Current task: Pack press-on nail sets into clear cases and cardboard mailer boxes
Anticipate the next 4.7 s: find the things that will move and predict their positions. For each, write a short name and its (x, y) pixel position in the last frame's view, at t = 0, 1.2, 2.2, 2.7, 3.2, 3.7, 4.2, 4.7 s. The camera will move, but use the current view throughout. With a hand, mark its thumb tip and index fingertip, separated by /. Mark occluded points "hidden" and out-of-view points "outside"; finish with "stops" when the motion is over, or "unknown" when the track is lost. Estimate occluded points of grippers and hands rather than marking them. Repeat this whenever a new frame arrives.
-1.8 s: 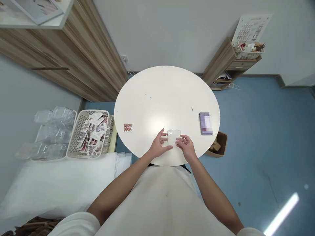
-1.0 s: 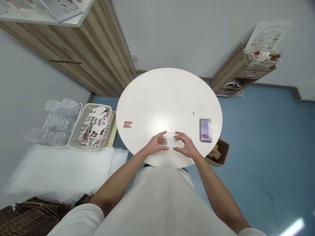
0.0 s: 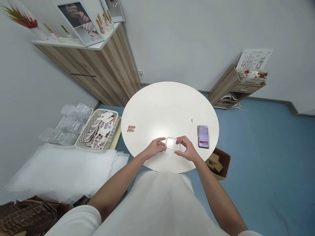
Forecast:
clear plastic hinged case: (173, 144) (169, 142) (170, 138) (170, 137) (170, 137) (170, 137) (170, 137) (171, 139)
card of red press-on nails: (131, 128) (131, 128) (131, 128) (131, 128) (132, 130) (137, 134) (164, 146) (171, 145)
left hand: (167, 149)/(167, 139) (164, 150)/(164, 145) (163, 152)/(163, 144) (136, 139)/(131, 131) (131, 134)/(129, 125) (136, 137)/(135, 129) (162, 152)/(162, 140) (169, 151)/(168, 140)
right hand: (176, 151)/(177, 143) (174, 149)/(174, 145) (175, 149)/(175, 143) (156, 143)/(157, 139) (134, 135)/(137, 127) (139, 139)/(141, 128) (165, 153)/(168, 139) (174, 151)/(175, 139)

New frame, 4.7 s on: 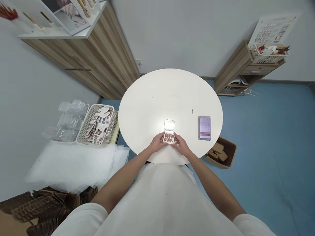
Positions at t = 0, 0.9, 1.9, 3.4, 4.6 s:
clear plastic hinged case: (169, 132) (169, 131) (165, 138) (162, 144) (166, 139)
card of red press-on nails: (169, 138) (169, 136) (164, 143) (161, 145) (166, 140)
left hand: (168, 144)/(166, 132) (166, 142)/(166, 131) (160, 140)/(159, 139) (155, 142)/(157, 140) (164, 145)/(160, 137)
right hand: (172, 144)/(173, 132) (173, 142)/(172, 131) (168, 147)/(171, 137) (167, 147)/(169, 139) (171, 141)/(172, 137)

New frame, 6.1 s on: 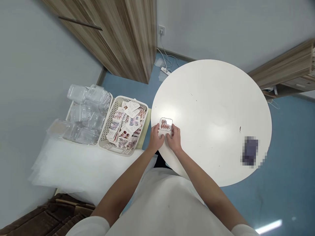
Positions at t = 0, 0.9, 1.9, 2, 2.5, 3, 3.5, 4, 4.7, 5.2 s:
white foam wrapping sheet: (89, 167) (89, 167) (89, 167) (89, 167) (91, 171) (88, 174) (96, 173) (110, 180) (198, 162) (206, 148)
left hand: (163, 134)/(160, 123) (154, 175)/(147, 167) (119, 176)/(119, 168) (117, 173)/(118, 167) (113, 168)/(117, 163) (114, 171)/(119, 172) (118, 175)/(111, 171) (130, 184)/(117, 180) (180, 158)/(175, 148) (194, 154)/(195, 146)
right hand: (169, 134)/(173, 124) (176, 169)/(177, 153) (121, 178)/(117, 166) (121, 174)/(117, 162) (126, 179)/(113, 170) (112, 174)/(105, 170) (121, 163)/(110, 161) (132, 173)/(123, 170) (215, 161)/(214, 152) (218, 159)/(218, 149)

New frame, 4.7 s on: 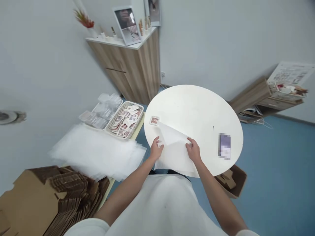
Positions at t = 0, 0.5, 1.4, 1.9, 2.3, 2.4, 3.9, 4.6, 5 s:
clear plastic hinged case: (155, 121) (155, 121) (155, 121) (155, 121) (155, 121) (155, 121) (186, 156) stops
card of red press-on nails: (155, 121) (155, 121) (155, 121) (155, 121) (155, 121) (155, 121) (186, 157) stops
white foam wrapping sheet: (175, 147) (186, 142) (187, 141) (187, 141) (187, 141) (187, 141) (187, 141) (185, 144) (185, 145)
left hand: (162, 146)/(158, 138) (175, 146)/(177, 141) (178, 150)/(179, 141) (168, 143)/(166, 134) (151, 128)/(149, 120) (151, 128)/(149, 120) (180, 162)/(183, 158) (180, 165)/(186, 157) (182, 165)/(187, 155)
right hand: (187, 145)/(187, 139) (197, 152)/(197, 144) (192, 154)/(193, 146) (182, 148)/(183, 140) (155, 132)/(159, 126) (154, 130)/(158, 124) (191, 164)/(189, 160) (192, 166)/(195, 162) (193, 161)/(198, 161)

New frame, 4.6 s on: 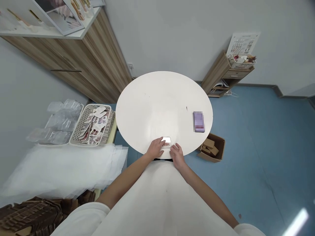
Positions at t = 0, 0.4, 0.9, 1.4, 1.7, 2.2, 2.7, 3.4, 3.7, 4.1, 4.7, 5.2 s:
clear plastic hinged case: (166, 142) (166, 142) (166, 140) (166, 140) (166, 135) hidden hidden hidden hidden (160, 134) (161, 133) hidden
card of red press-on nails: (166, 144) (166, 142) (166, 141) hidden hidden hidden hidden hidden hidden (160, 134) hidden hidden
left hand: (162, 151)/(166, 143) (164, 151)/(167, 140) (161, 147)/(166, 141) (162, 143)/(164, 141) (161, 134)/(161, 137) (164, 145)/(166, 132) (160, 148)/(163, 138) (155, 142)/(158, 140) (154, 136)/(156, 133) (150, 133)/(148, 136) (156, 140)/(158, 132) (158, 149)/(161, 138)
right hand: (172, 149)/(176, 144) (172, 144)/(178, 142) (169, 152)/(172, 140) (172, 142)/(169, 139) (171, 134)/(169, 133) (170, 134)/(168, 133) (164, 147)/(163, 139) (164, 143)/(162, 140) (164, 138)/(164, 134) (165, 134)/(165, 132) (169, 136)/(175, 131) (170, 140)/(175, 136)

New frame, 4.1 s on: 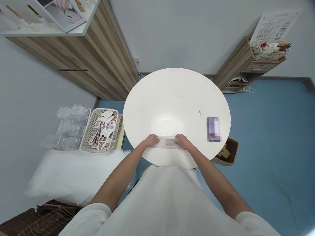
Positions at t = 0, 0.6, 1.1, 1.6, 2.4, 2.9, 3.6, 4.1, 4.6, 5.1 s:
white foam wrapping sheet: (168, 135) (170, 135) (171, 140) (168, 140) (163, 144) (166, 144) (168, 143) (168, 145) (169, 148) (168, 143)
left hand: (159, 141)/(157, 143) (166, 149)/(168, 140) (168, 158)/(171, 147) (169, 158)/(171, 146) unknown
right hand: (175, 141)/(175, 139) (180, 144)/(187, 138) (180, 149)/(186, 144) (176, 147)/(175, 144) (173, 155)/(170, 148) (171, 156)/(167, 150) (171, 150)/(171, 145) (170, 159)/(167, 147) (172, 157)/(171, 153) (172, 142)/(174, 140)

